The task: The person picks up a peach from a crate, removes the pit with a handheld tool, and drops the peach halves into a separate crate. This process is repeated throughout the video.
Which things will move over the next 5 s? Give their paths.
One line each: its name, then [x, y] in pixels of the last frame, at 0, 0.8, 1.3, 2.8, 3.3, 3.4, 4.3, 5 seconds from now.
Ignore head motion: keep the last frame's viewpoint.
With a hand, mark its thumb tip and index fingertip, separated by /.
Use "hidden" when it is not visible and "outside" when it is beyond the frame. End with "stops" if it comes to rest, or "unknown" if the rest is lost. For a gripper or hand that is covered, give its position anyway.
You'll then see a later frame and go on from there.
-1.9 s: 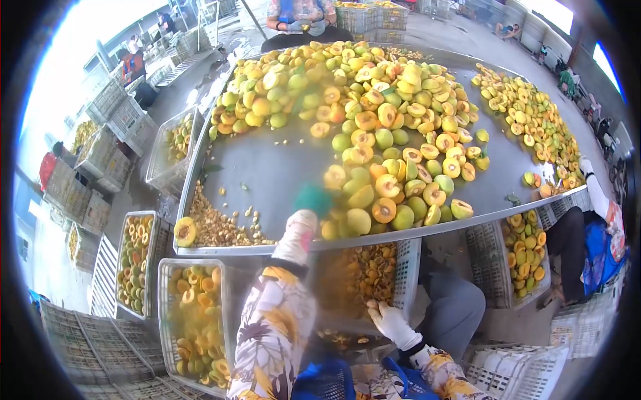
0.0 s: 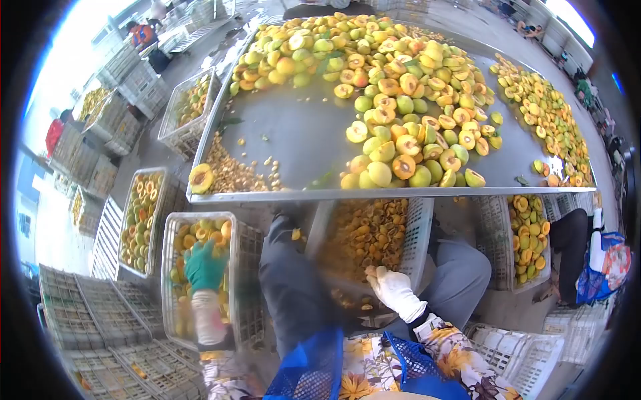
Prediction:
small pitting knife: [371, 272] [392, 255] [346, 281] [374, 265] [385, 268] [383, 254] [325, 280] [369, 264]
yellow peach half: [350, 181] [315, 220] [338, 260] hidden hidden hidden hidden hidden
yellow peach half: [366, 180] [366, 180] [366, 180] hidden [302, 163] [299, 195] [314, 268] [205, 255]
left hand: [222, 244]/[213, 236] [289, 193]/[318, 201] [328, 252]/[335, 245] [342, 183]/[338, 171] [287, 156]/[300, 154] [272, 175]/[299, 175] [301, 243]/[324, 241] [193, 241]/[206, 240]
right hand: [369, 275]/[378, 276] [393, 260]/[387, 267] [343, 289]/[357, 289] [374, 267]/[381, 271] [385, 266]/[389, 273] [383, 256]/[387, 264] [336, 271]/[326, 302] [368, 267]/[378, 267]

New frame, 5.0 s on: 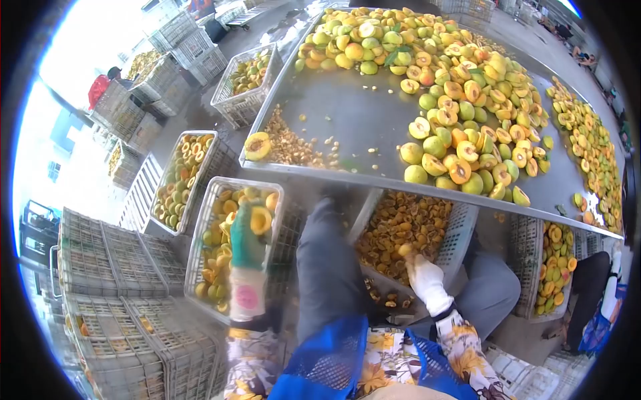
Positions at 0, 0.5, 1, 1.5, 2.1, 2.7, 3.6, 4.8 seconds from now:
small pitting knife: [410, 260] [433, 258] [434, 249] [394, 262] [396, 265] [404, 263] [430, 258] [395, 238]
yellow-green peach half: [416, 175] [399, 183] [375, 193] [386, 241] [388, 248] [321, 226] hidden hidden
yellow peach half: [411, 153] [411, 153] [411, 153] [411, 153] [411, 153] [411, 153] [376, 170] [387, 223]
left hand: [245, 204]/[258, 206] [433, 176]/[423, 160] [357, 165]/[384, 172] [373, 225]/[389, 224] [383, 238]/[392, 233] [307, 209]/[312, 204] [362, 145]/[383, 155] [374, 216]/[387, 209]
right hand: [408, 263]/[417, 264] [435, 248]/[427, 260] [433, 252]/[432, 256] [389, 269]/[401, 271] [394, 275]/[393, 277] [411, 266]/[395, 279] [432, 258]/[431, 263] [397, 239]/[391, 254]

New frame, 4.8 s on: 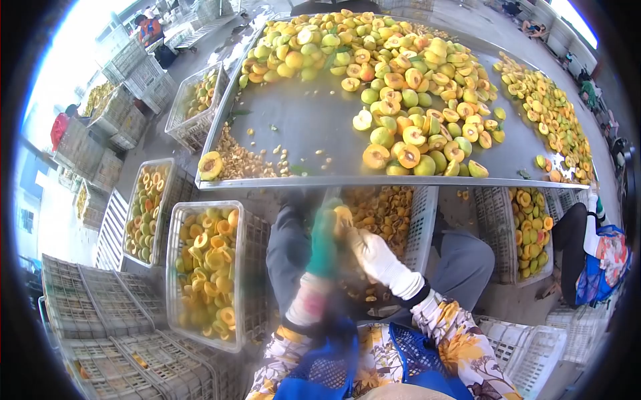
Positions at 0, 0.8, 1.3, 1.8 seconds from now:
small pitting knife: [350, 230] [349, 243] [341, 250] [332, 257]
yellow peach half: [342, 218] [340, 230] [337, 225] [334, 229]
left hand: [326, 212]/[338, 204] [332, 200]/[333, 196] [332, 218]/[336, 207] [318, 215]/[327, 213]
right hand: [350, 230]/[350, 246] [347, 250]/[356, 246] [341, 239]/[345, 255] [340, 257]/[340, 278]

